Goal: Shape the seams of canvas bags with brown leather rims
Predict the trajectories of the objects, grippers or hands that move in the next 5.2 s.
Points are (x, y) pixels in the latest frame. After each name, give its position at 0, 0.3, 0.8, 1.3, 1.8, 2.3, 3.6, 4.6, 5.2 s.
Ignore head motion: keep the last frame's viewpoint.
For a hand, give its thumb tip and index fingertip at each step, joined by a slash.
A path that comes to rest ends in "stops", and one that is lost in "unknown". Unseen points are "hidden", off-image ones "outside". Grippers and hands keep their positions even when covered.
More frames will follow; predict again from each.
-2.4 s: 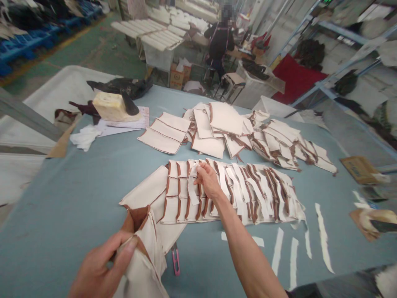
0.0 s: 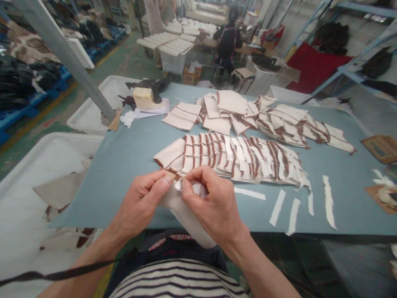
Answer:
cream canvas bag with brown leather rim: (187, 215) (185, 210) (176, 198) (186, 210) (183, 210) (177, 200) (179, 216) (178, 229) (173, 254)
white fabric strip: (191, 189) (192, 187) (178, 188) (176, 189) (178, 190) (174, 187) (183, 210) (181, 215) (194, 247)
left hand: (173, 176)/(176, 195) (178, 181)/(176, 191) (169, 182)/(171, 191) (170, 183)/(170, 193) (174, 180)/(171, 191) (169, 177)/(169, 186) (179, 193)/(176, 207) (179, 190)/(176, 207) (174, 201)/(181, 212)
right hand: (187, 180)/(184, 186) (185, 179)/(181, 182) (179, 180)/(179, 186) (182, 186)/(174, 184) (181, 184)/(174, 182) (181, 184)/(183, 191) (183, 194)/(187, 200) (174, 191)/(177, 191) (162, 228)/(183, 206)

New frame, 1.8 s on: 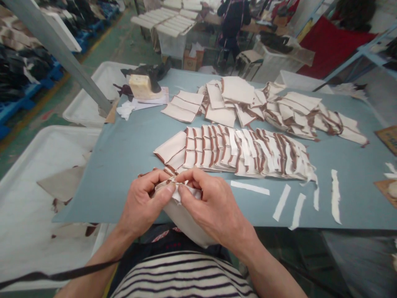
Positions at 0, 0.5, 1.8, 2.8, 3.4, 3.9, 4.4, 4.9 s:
cream canvas bag with brown leather rim: (184, 217) (178, 205) (180, 227) (180, 240) (173, 286) (170, 293) (168, 289) (168, 284)
white fabric strip: (179, 194) (174, 190) (184, 220) (183, 223) (198, 276) (196, 283) stops
left hand: (175, 184)/(171, 195) (169, 180)/(169, 188) (180, 200)/(177, 215) (180, 197)/(176, 214) (173, 217)/(183, 230) (160, 229)/(182, 234) unknown
right hand: (183, 188)/(174, 184) (183, 187)/(184, 195) (185, 200)/(189, 207) (174, 197)/(178, 194) (158, 257)/(185, 222) (190, 240)/(206, 243) (186, 223)/(192, 240) (205, 227)/(187, 244)

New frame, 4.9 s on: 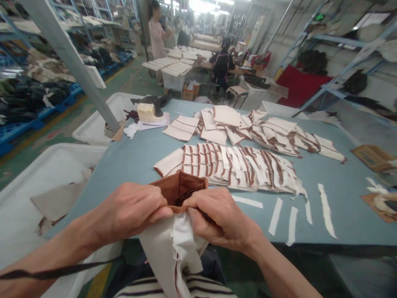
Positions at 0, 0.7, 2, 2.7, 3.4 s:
cream canvas bag with brown leather rim: (169, 242) (169, 242) (173, 260) (176, 247) (182, 237)
white fabric strip: (186, 242) (188, 238) (197, 262) (187, 242) (188, 233)
left hand: (170, 211)/(156, 217) (163, 195)/(148, 216) (169, 227)/(161, 246) (173, 214)/(161, 231) (186, 203)/(168, 221)
right hand: (196, 205)/(183, 218) (182, 208)/(194, 225) (186, 248)/(191, 231) (186, 231)/(186, 221) (192, 205)/(189, 214)

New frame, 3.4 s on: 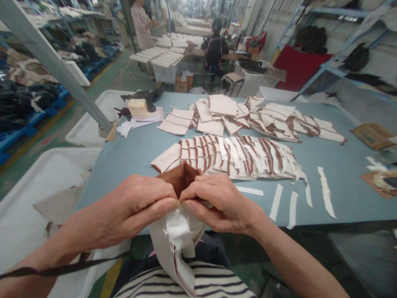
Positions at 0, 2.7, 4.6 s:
cream canvas bag with brown leather rim: (174, 236) (161, 191) (149, 218)
white fabric strip: (180, 231) hidden (119, 215)
right hand: (183, 202)/(181, 211) (171, 165)/(181, 176) (148, 190)/(167, 186)

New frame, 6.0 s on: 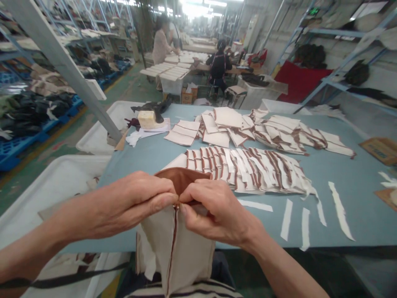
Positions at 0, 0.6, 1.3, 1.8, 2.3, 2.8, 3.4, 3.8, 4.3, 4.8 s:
cream canvas bag with brown leather rim: (176, 238) (174, 236) (178, 219) (190, 239) (186, 242) (187, 243) (196, 257) (192, 237) (188, 234) (188, 215)
white fabric strip: (149, 261) (144, 246) hidden hidden hidden hidden hidden hidden hidden hidden
left hand: (177, 198)/(159, 216) (176, 206)/(168, 213) (155, 180)/(155, 189) (187, 207)/(180, 205) (179, 203)/(177, 214) (174, 198)/(168, 215) (181, 214)/(181, 210) (184, 200)/(173, 211) (195, 201)/(171, 211) (166, 190)/(161, 196)
right hand: (187, 204)/(184, 214) (183, 204)/(182, 214) (193, 198)/(205, 202) (180, 209)/(197, 215) (178, 210)/(194, 211) (189, 207)/(194, 210) (199, 221)/(203, 226) (198, 203)/(196, 211) (188, 202)/(193, 205) (197, 197)/(204, 202)

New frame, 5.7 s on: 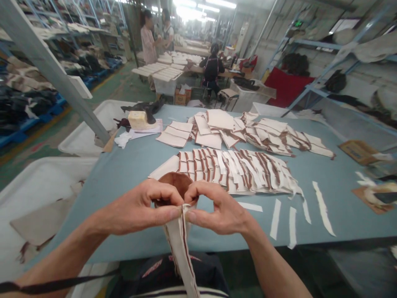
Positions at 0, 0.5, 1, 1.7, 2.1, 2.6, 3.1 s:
cream canvas bag with brown leather rim: (179, 232) (181, 240) (181, 238) (183, 236) (179, 226) (175, 232) (175, 233)
left hand: (182, 210)/(176, 221) (184, 216)/(179, 230) (181, 213)/(178, 226) (173, 201)/(170, 216) unknown
right hand: (179, 217)/(187, 210) (183, 221)/(193, 222) (186, 213)/(191, 219) (182, 211)/(193, 212) (182, 204)/(188, 207) (184, 212)/(187, 217) (186, 210)/(189, 215)

